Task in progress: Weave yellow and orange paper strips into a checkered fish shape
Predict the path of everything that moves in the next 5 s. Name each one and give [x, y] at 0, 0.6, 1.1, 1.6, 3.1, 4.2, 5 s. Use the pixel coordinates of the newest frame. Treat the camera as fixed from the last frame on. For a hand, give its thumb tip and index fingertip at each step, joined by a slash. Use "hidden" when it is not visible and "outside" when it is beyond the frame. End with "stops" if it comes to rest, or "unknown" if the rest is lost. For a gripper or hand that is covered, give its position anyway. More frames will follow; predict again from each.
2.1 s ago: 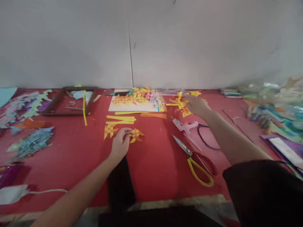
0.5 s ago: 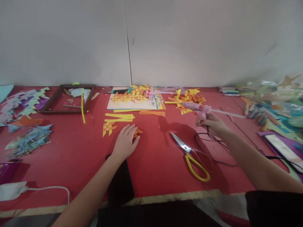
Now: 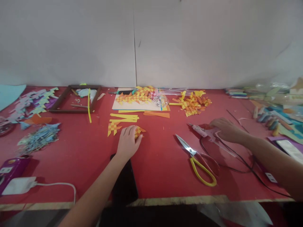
yellow and orange woven paper fish: [138, 131] [137, 135] [136, 132] [130, 124] [134, 128] stops
clear plastic box of googly eyes: [160, 101] [160, 101] [160, 99] [158, 100] [151, 153] stops
left hand: [141, 134]/[139, 127] [139, 133]/[137, 128] [140, 129]/[138, 123] [132, 122]/[131, 118] [133, 125]/[137, 124] stops
right hand: [220, 132]/[212, 129] [194, 129]/[185, 125] [160, 102]/[161, 97] [158, 109]/[157, 109] [154, 148]/[154, 151] [154, 147]/[156, 152] [164, 133]/[163, 135]

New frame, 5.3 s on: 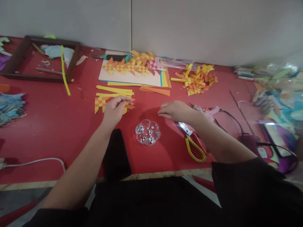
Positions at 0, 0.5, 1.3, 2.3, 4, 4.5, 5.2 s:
yellow and orange woven paper fish: [127, 105] [127, 105] [127, 105] [126, 104] hidden [136, 109] [147, 116]
pink hot glue gun: [207, 113] [207, 113] [207, 113] [207, 113] [202, 110] [215, 101] [176, 122]
clear plastic box of googly eyes: [147, 132] [147, 132] [147, 132] [147, 133] [156, 75] stops
right hand: [161, 114]/[160, 117] [148, 128]/[148, 130] [146, 131]/[149, 134] [153, 125]/[157, 127] [202, 109]/[200, 107] [218, 108]/[213, 100] [176, 124]/[173, 119]

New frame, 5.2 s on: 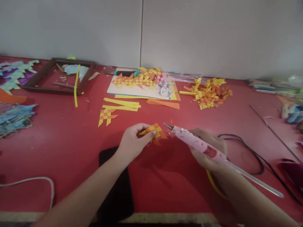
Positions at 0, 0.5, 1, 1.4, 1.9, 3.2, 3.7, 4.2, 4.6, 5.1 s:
yellow and orange woven paper fish: [155, 132] [156, 135] [157, 135] [157, 135] [157, 135] [140, 120] [155, 133] [160, 136] [164, 144] [167, 148]
pink hot glue gun: [195, 142] [191, 149] [193, 149] [193, 149] [192, 149] [166, 152] [176, 165] stops
small googly eye: [169, 133] [169, 133] [169, 133] [169, 133] [169, 133] [169, 133] [169, 133] [173, 137] [178, 141] [175, 146]
left hand: [157, 132]/[154, 133] [156, 136]/[153, 138] [158, 137]/[154, 138] [157, 136]/[155, 137] [157, 136]/[156, 135] [142, 119]/[138, 118] [157, 131]/[155, 130] [160, 136]/[158, 135] [165, 144]/[165, 143] [169, 150]/[170, 149]
right hand: [191, 143]/[187, 137] [188, 147]/[185, 141] [189, 147]/[186, 143] [190, 147]/[187, 144] [191, 148]/[188, 144] [187, 152]/[170, 142] [172, 132]/[171, 133] [174, 132]/[174, 134] [178, 141]/[182, 142] [174, 148]/[176, 147]

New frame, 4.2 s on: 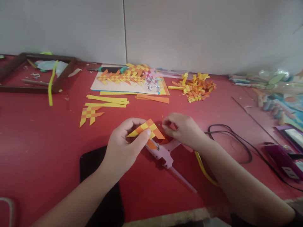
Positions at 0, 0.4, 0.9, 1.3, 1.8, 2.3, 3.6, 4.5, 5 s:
yellow and orange woven paper fish: [149, 129] [154, 137] [158, 142] [159, 144] [159, 145] [160, 143] [160, 147] stops
small googly eye: [164, 130] [168, 133] [166, 138] hidden hidden hidden hidden hidden hidden
left hand: [149, 129]/[147, 128] [155, 137]/[155, 136] [160, 143]/[161, 143] [162, 147]/[164, 144] [162, 147]/[165, 143] [162, 145]/[166, 147] [162, 149]/[166, 150] stops
right hand: [165, 126]/[165, 128] [169, 133]/[173, 133] [165, 141]/[167, 138] [163, 142]/[163, 139] [164, 143]/[164, 137] [169, 139]/[165, 138] [169, 145]/[170, 144] stops

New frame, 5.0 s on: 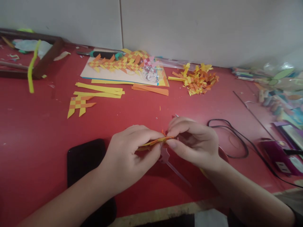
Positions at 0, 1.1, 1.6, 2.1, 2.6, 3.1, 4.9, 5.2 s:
yellow and orange woven paper fish: [157, 142] [157, 140] [157, 142] [157, 131] [161, 125] [155, 124] [141, 118] [140, 117]
pink hot glue gun: [164, 155] [164, 155] [164, 155] [164, 155] [164, 155] [164, 155] [187, 141] [185, 138]
small googly eye: hidden hidden hidden [162, 124] [168, 126] hidden hidden hidden
left hand: [159, 144]/[162, 146] [161, 144]/[164, 143] [160, 143]/[165, 146] [157, 133]/[143, 122] [154, 131]/[156, 128] [155, 127]/[155, 123] [144, 117]/[136, 117] [144, 118]/[137, 109]
right hand: [166, 140]/[168, 140] [165, 143]/[168, 139] [167, 140]/[170, 142] [168, 138]/[172, 144] [167, 139]/[168, 143] [168, 142]/[161, 140] [179, 133]/[176, 128] [179, 135]/[177, 130]

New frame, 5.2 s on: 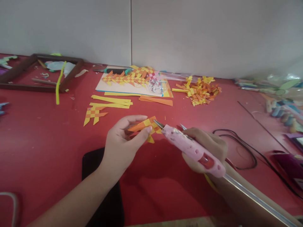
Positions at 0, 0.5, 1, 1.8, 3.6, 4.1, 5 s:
yellow and orange woven paper fish: [148, 127] [147, 127] [147, 126] [147, 126] [141, 122] [145, 124] [154, 136]
pink hot glue gun: [190, 148] [190, 147] [191, 147] [191, 147] [221, 124] stops
left hand: [152, 127]/[145, 120] [150, 127]/[146, 125] [151, 127]/[147, 124] [151, 128]/[147, 125] [144, 119]/[138, 119] [148, 122]/[142, 120] [158, 135]/[156, 134]
right hand: [184, 144]/[182, 139] [184, 145]/[183, 140] [184, 146]/[184, 141] [184, 146]/[184, 142] [180, 120]/[177, 117] [165, 127]/[164, 131] [163, 130]/[162, 132]

